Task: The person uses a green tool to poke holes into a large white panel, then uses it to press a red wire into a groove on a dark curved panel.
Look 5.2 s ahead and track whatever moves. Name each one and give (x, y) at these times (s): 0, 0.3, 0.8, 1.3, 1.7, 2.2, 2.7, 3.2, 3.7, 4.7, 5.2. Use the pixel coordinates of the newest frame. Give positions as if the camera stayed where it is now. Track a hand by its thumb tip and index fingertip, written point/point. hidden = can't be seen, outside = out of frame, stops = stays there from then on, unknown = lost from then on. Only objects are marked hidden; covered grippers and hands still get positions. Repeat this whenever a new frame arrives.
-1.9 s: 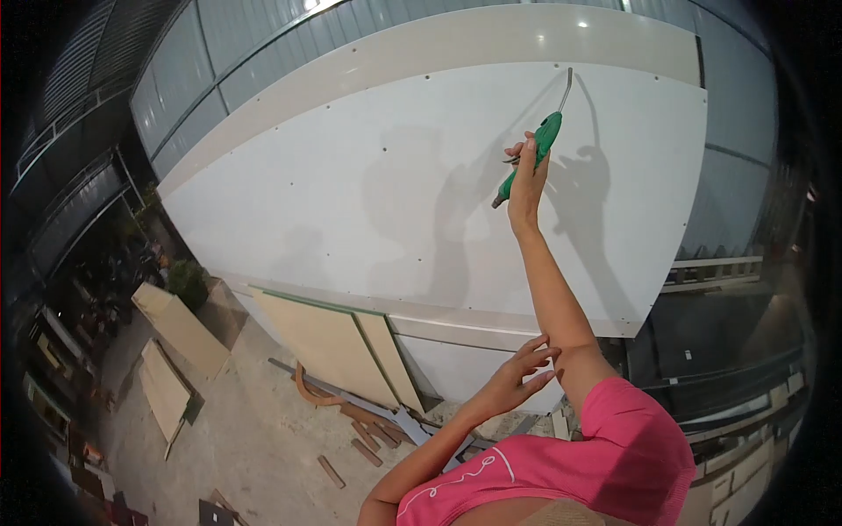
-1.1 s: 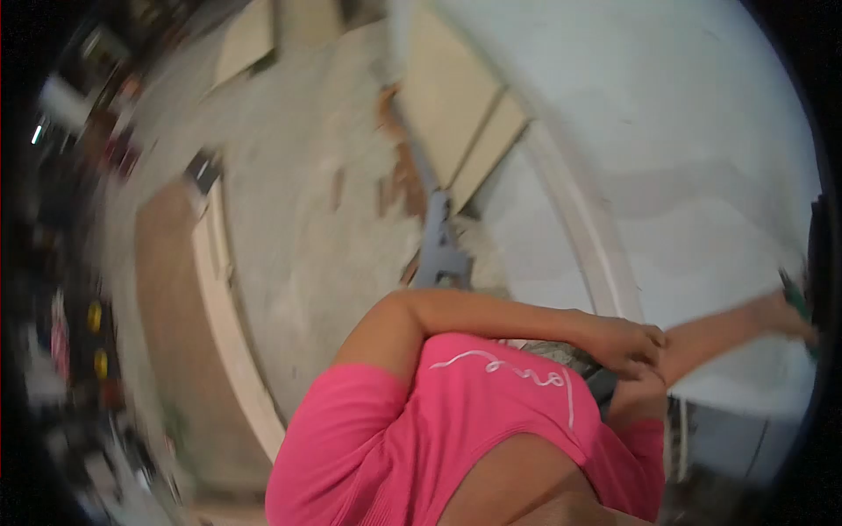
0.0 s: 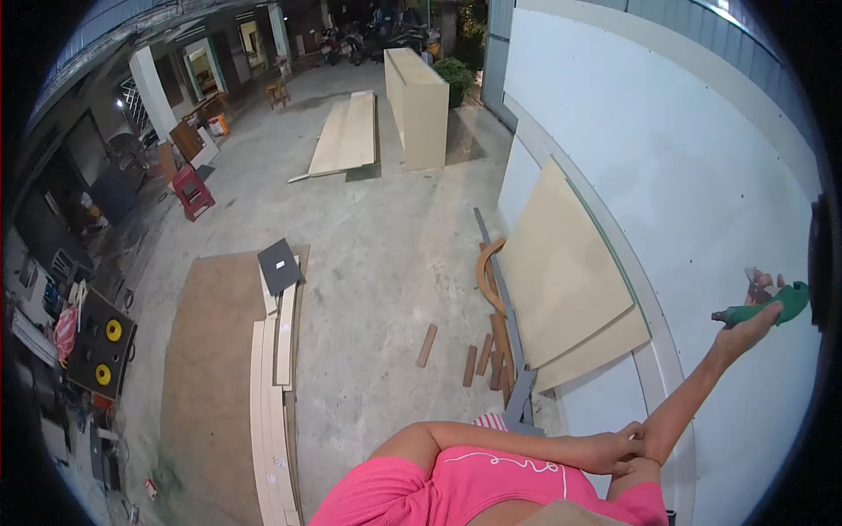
green air blow gun with metal nozzle: (781, 305) (774, 270) (773, 164) (765, 151) (757, 146) (705, 114) (693, 113) (658, 95) (594, 72) (577, 59) (587, 56)
left hand: (628, 471)/(638, 456) (632, 437)/(648, 421) (709, 279)/(726, 263) (737, 206)/(741, 188) (732, 178)/(726, 146) (700, 151)/(694, 125) (684, 148)/(684, 125) (647, 128)/(648, 107) (600, 104)/(598, 83) (575, 77)/(579, 74) (588, 69)/(591, 68)
right hand: (780, 307)/(777, 277) (772, 270)/(765, 251) (771, 157)/(764, 155) (760, 142)/(761, 150) (753, 139)/(752, 144) (697, 109)/(701, 122) (686, 110)/(687, 128) (648, 93)/(655, 108) (577, 74)/(594, 74) (566, 67)/(582, 70) (583, 62)/(592, 66)

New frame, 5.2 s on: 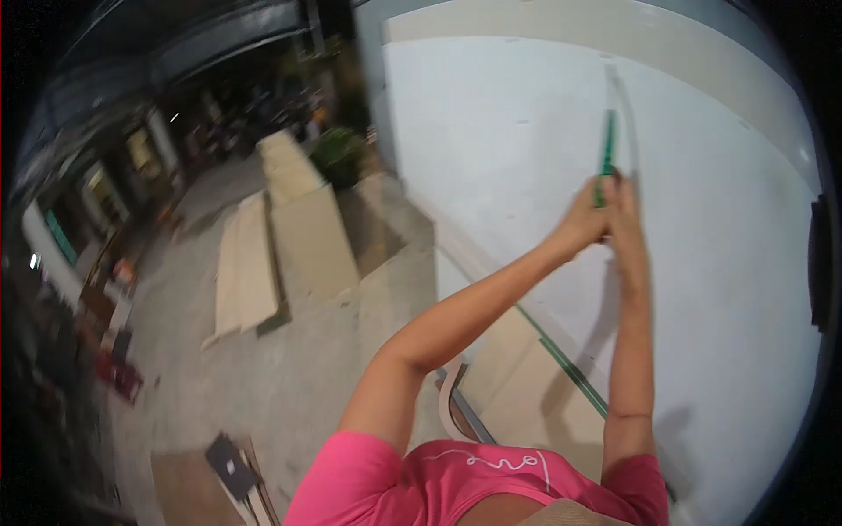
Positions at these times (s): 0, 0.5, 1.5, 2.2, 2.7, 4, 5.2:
green air blow gun with metal nozzle: (606, 151) (598, 143) (526, 58) (501, 97) (500, 103) (436, 85) (408, 97)
left hand: (622, 204)/(618, 186) (609, 194)/(606, 182) (549, 94)/(553, 92) (523, 134)/(523, 127) (520, 137)/(519, 136) (452, 110)/(456, 112) (418, 125)/(424, 122)
right hand: (607, 182)/(611, 171) (595, 166)/(588, 171) (526, 78)/(532, 88) (494, 117)/(505, 120) (494, 125)/(496, 130) (428, 99)/(435, 105) (398, 113)/(406, 119)

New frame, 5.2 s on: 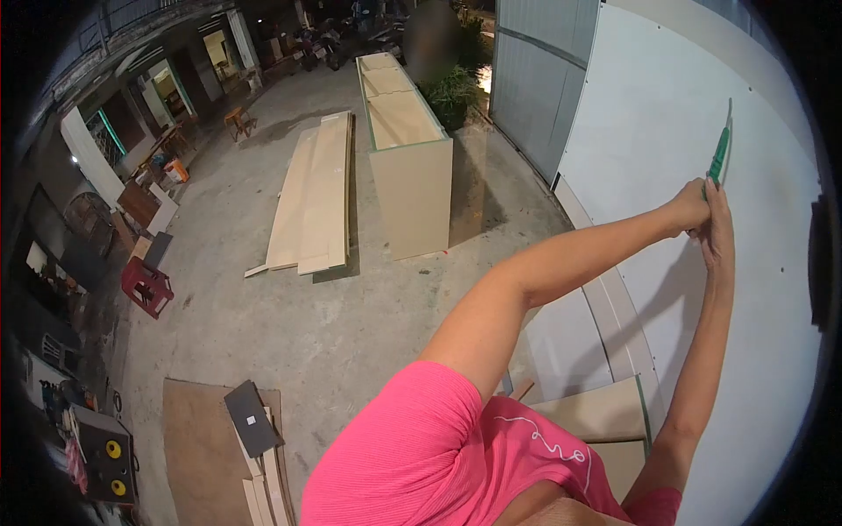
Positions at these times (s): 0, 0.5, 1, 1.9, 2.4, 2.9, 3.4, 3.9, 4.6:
green air blow gun with metal nozzle: (720, 155) (707, 165) (662, 283) (729, 321) (724, 325) (654, 373) (652, 374) (799, 364) hidden
left hand: (715, 207)/(714, 200) (703, 222)/(701, 212) (647, 340)/(649, 326) (700, 353)/(706, 343) (695, 360)/(697, 356) (626, 403)/(628, 404) (630, 398)/(625, 403) (767, 389)/(768, 385) unknown
right hand: (710, 178)/(700, 182) (696, 191)/(687, 186) (639, 320)/(651, 300) (707, 334)/(717, 328) (703, 335)/(710, 334) (635, 384)/(638, 382) (639, 386)/(642, 382) (779, 375)/(784, 371) unknown

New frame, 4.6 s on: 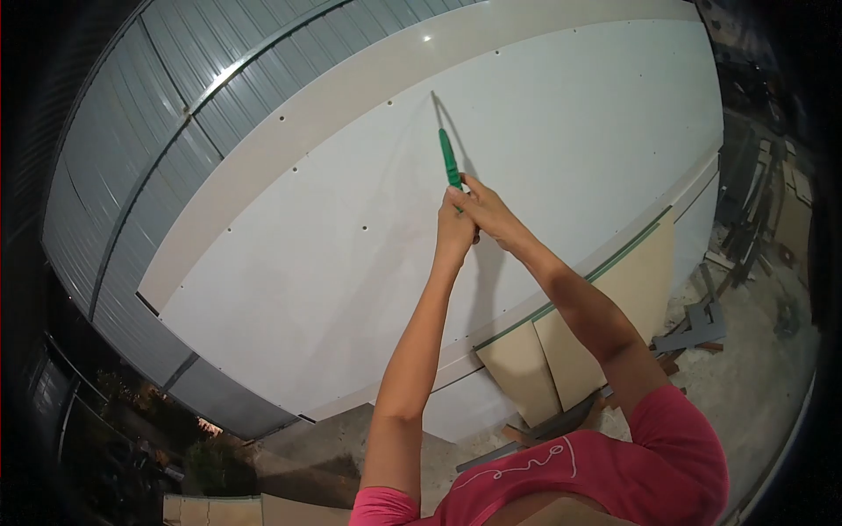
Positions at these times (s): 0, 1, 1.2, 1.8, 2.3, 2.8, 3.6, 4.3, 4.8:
green air blow gun with metal nozzle: (450, 158) (616, 226) (670, 297) (718, 290) (689, 197) (637, 96) (662, 63) (673, 85) (675, 117)
left hand: (474, 199)/(474, 204) (623, 246)/(612, 228) (668, 346)/(661, 311) (712, 325)/(713, 297) (695, 225)/(685, 207) (657, 103)/(639, 101) (677, 79)/(659, 72) (686, 102)/(674, 94) (689, 128)/(677, 126)
right hand: (450, 191)/(454, 187) (616, 237)/(609, 223) (670, 322)/(666, 296) (713, 309)/(719, 288) (694, 210)/(692, 189) (659, 115)/(648, 99) (683, 77)/(669, 69) (692, 96)/(679, 89) (693, 126)/(680, 125)

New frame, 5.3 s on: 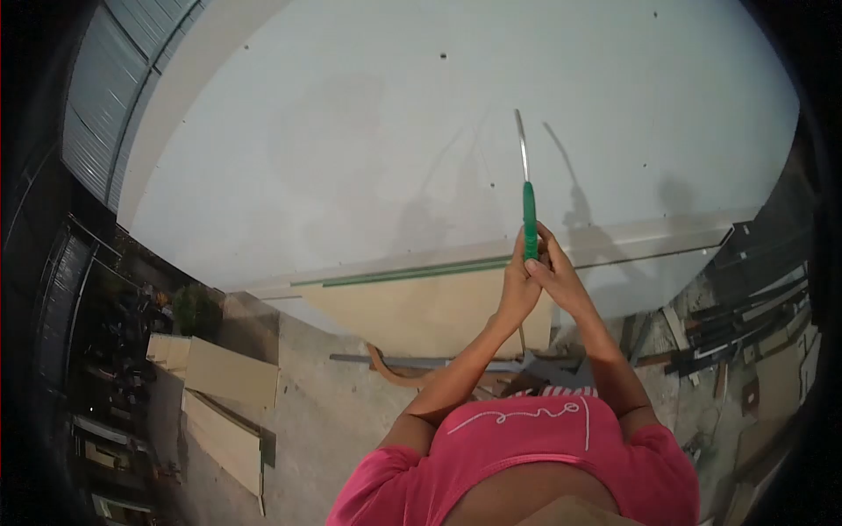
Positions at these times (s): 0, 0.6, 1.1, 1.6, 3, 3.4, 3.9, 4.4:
green air blow gun with metal nozzle: (530, 218) (514, 263) (546, 214) (616, 7) (631, 224) (620, 250) (559, 376) (531, 473)
left hand: (540, 263)/(524, 227) (531, 301)/(533, 301) (557, 259)/(552, 240) (644, 77)/(638, 78) (614, 261)/(613, 259) (612, 294)/(609, 291) (545, 393)/(558, 386) (516, 466)/(536, 465)
right hand: (526, 262)/(533, 224) (513, 295)/(520, 271) (540, 260)/(549, 220) (625, 41)/(614, 35) (616, 243)/(615, 234) (607, 278)/(603, 267) (526, 383)/(548, 374) (499, 472)/(523, 465)

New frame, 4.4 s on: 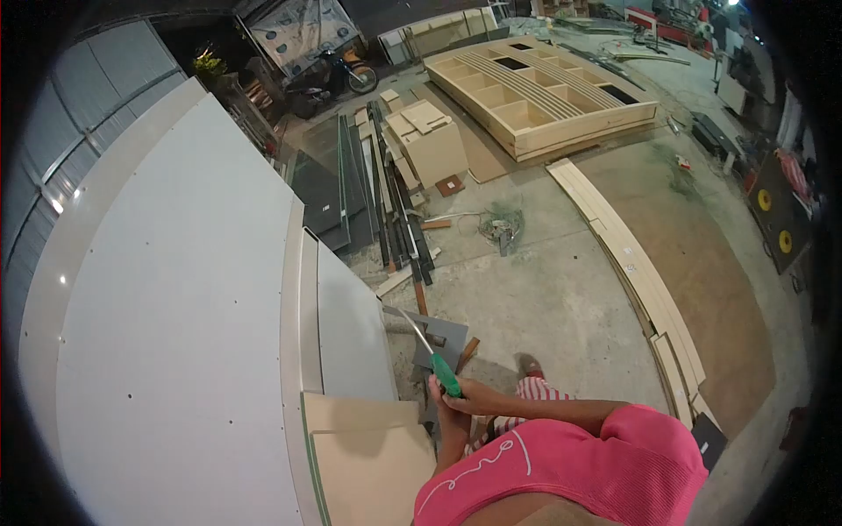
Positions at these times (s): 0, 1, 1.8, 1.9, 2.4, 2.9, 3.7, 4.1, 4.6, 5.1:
green air blow gun with metal nozzle: (445, 373) (583, 154) (512, 89) (508, 82) (492, 55) (447, 14) (422, 19) (416, 19) (401, 21) (395, 22)
left hand: (438, 388)/(443, 373) (582, 174)/(571, 159) (515, 99)/(504, 92) (511, 91)/(501, 85) (496, 65)/(483, 58) (452, 21)/(448, 19) (426, 22)/(425, 23) (419, 23)/(419, 23) (405, 24)/(404, 25) (397, 25)/(396, 25)
right hand: (447, 401)/(438, 383) (571, 156)/(571, 160) (504, 91)/(505, 94) (501, 84)/(501, 87) (487, 55)/(487, 58) (445, 18)/(445, 20) (421, 23)/(422, 25) (415, 23)/(417, 25) (401, 23)/(402, 25) (393, 24)/(395, 25)

